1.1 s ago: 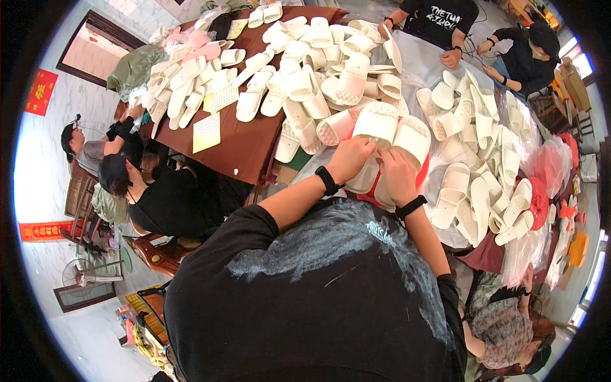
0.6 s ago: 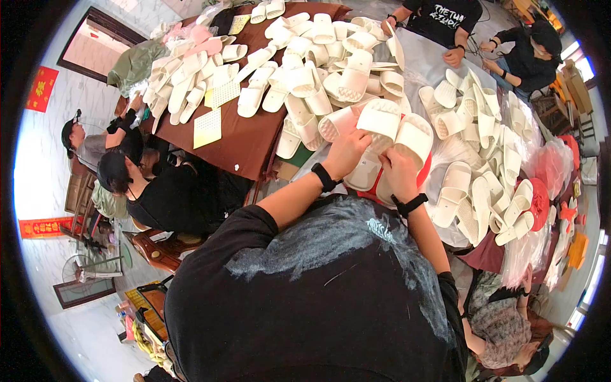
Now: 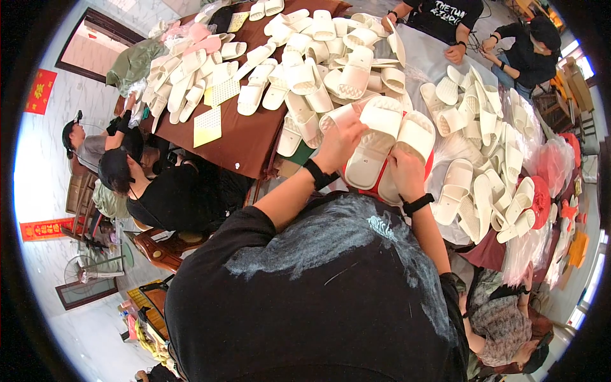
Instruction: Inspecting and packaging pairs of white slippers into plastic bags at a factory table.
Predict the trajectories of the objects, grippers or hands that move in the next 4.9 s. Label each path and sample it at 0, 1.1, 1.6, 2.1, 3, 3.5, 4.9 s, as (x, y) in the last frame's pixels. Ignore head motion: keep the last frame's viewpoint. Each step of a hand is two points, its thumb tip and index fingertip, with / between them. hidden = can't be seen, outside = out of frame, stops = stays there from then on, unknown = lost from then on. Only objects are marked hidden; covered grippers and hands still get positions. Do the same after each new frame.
white slipper: (373, 142) (369, 157) stops
white slipper: (409, 156) (406, 155) (405, 156) (401, 167) stops
clear plastic bag: hidden (424, 104) (423, 105) (418, 114) (411, 113) (411, 118) (408, 115)
left hand: (361, 136)/(367, 129) (410, 101)/(420, 103) (413, 107)/(415, 109) (406, 102)/(410, 102) (409, 105)/(407, 98) (411, 110)/(409, 107) (410, 109)/(409, 109)
right hand: (390, 157)/(394, 158) (388, 155)/(391, 157) (387, 154)/(389, 157) (420, 123)/(424, 118) (423, 103)/(423, 104) (423, 104)/(419, 108) (417, 106)/(413, 111)

